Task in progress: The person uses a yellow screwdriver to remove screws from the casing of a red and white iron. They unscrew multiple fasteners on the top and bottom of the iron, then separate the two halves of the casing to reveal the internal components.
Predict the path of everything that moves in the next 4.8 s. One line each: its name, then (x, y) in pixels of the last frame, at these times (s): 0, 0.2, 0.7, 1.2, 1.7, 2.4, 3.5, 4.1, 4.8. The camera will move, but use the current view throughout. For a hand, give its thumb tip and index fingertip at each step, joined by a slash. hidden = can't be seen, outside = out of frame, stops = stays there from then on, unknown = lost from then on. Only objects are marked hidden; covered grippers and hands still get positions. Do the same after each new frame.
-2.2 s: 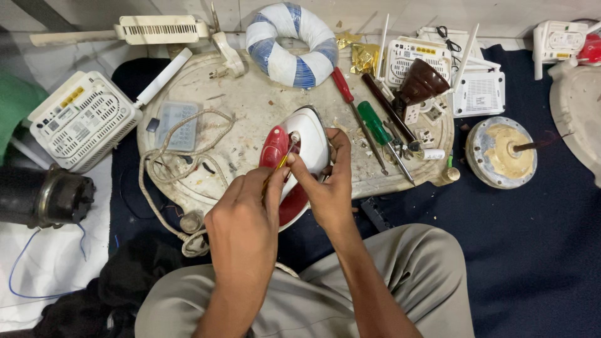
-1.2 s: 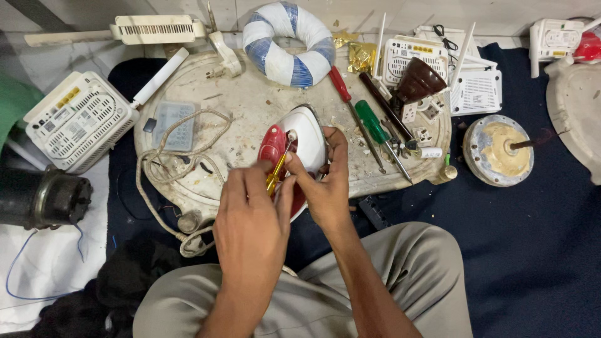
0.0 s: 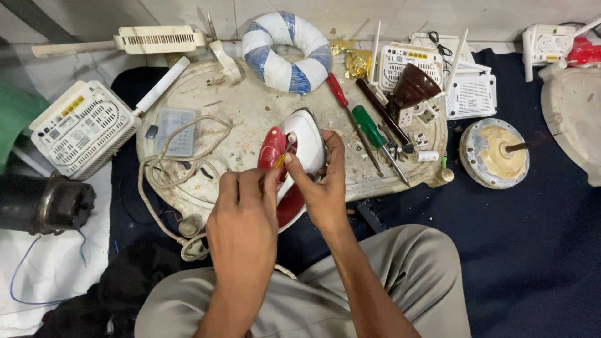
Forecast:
yellow screwdriver: (278, 164) (274, 173) (276, 172) (275, 172) (277, 167) (274, 173) (274, 169) (278, 164) (287, 175)
left hand: (278, 175)/(260, 174) (281, 182)/(261, 173) (281, 183)/(264, 171) (283, 182)/(263, 172) (279, 178)/(265, 179) (286, 180)/(260, 172) (278, 175)/(266, 177) (277, 172)/(265, 175) (290, 184)/(281, 178)

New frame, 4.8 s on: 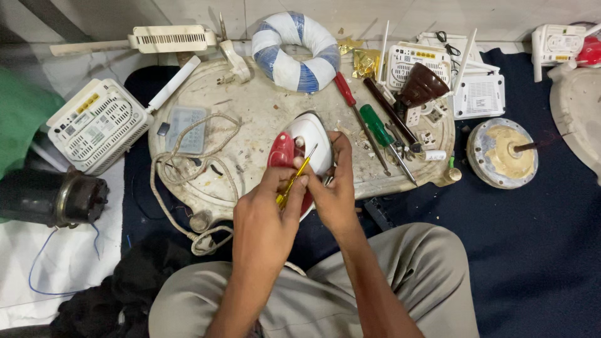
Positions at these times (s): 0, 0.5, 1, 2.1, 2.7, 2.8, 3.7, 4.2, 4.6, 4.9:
yellow screwdriver: (298, 173) (293, 156) (303, 146) (291, 132) (282, 128) (281, 128) (278, 131) (258, 129) (237, 134) (252, 160)
left hand: (300, 181)/(291, 176) (297, 161)/(289, 150) (300, 167)/(287, 150) (286, 152)/(280, 133) (281, 148)/(276, 131) (283, 148)/(277, 129) (290, 157)/(280, 139) (280, 145)/(275, 137) (254, 148)/(250, 149) (265, 170)/(252, 172)
right hand: (296, 162)/(319, 135) (296, 168)/(319, 136) (298, 174)/(324, 139) (287, 161)/(315, 130) (285, 163)/(312, 128) (284, 164)/(312, 128) (290, 161)/(318, 129) (301, 150)/(321, 130) (308, 150)/(329, 129) (316, 148)/(336, 128)

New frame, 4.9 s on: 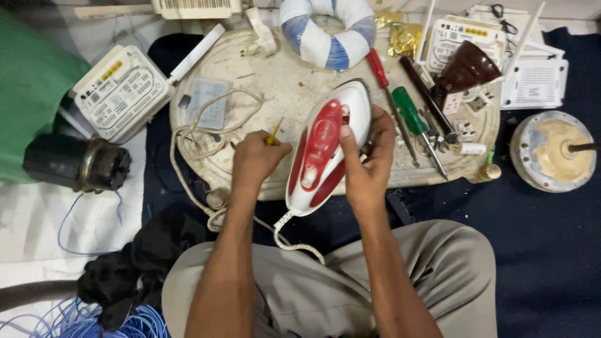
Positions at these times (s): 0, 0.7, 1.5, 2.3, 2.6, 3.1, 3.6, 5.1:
yellow screwdriver: (274, 134) (273, 116) (302, 127) (293, 121) (299, 120) (301, 109) (282, 148) (303, 132)
left hand: (287, 146)/(274, 147) (294, 122)/(285, 125) (334, 170)/(291, 134) (327, 165)/(287, 122) (333, 159)/(293, 124) (345, 140)/(303, 126) (303, 164)/(286, 152) (316, 133)/(308, 116)
right hand: (344, 128)/(369, 106) (354, 130)/(371, 106) (357, 115)/(356, 105) (393, 117)/(384, 122) (373, 139)/(372, 135) (330, 176)/(347, 158) (305, 195)/(321, 166) (316, 188)/(330, 157)

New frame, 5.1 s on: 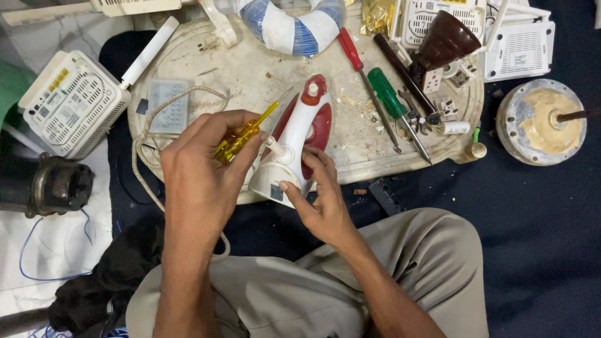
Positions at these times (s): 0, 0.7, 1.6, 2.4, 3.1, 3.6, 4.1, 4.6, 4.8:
yellow screwdriver: (244, 134) (260, 147) (245, 140) (263, 141) (287, 147) (292, 151) (304, 161) (278, 158) (278, 154)
left hand: (260, 135)/(249, 115) (267, 156)/(255, 131) (251, 150)/(240, 126) (279, 148)/(268, 127) (284, 165)/(282, 143) (293, 169)/(288, 146) (291, 179)/(296, 156) (289, 176)/(282, 146) (289, 162)/(281, 144)
right hand: (284, 187)/(298, 152) (285, 180)/(301, 151) (287, 181)/(300, 154) (285, 184)/(299, 158) (282, 189)/(299, 160) (291, 179)/(298, 156) (292, 180)/(298, 157) (291, 176)/(297, 157) (290, 174)/(297, 158)

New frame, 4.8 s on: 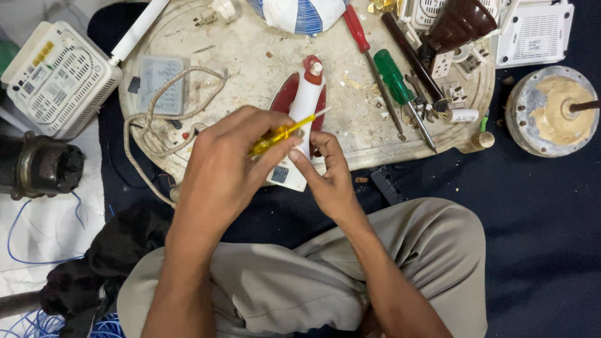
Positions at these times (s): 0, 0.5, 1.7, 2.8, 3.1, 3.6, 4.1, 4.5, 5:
red and white iron: (297, 124) (297, 125) (308, 101) (307, 91) stops
yellow screwdriver: (285, 132) (297, 120) (289, 152) (301, 136) (303, 136) (302, 136) (300, 137) (300, 143) (303, 139)
left hand: (296, 142)/(288, 122) (305, 136)/(299, 100) (293, 175)/(299, 137) (302, 148)/(298, 150) (306, 144)/(301, 147) (300, 142)/(293, 150) (302, 149)/(290, 141) (309, 140)/(311, 153) (304, 145)/(295, 158)
right hand: (293, 156)/(301, 139) (301, 146)/(307, 134) (343, 100)/(340, 99) (336, 105)/(335, 91) (337, 106)/(335, 94) stops

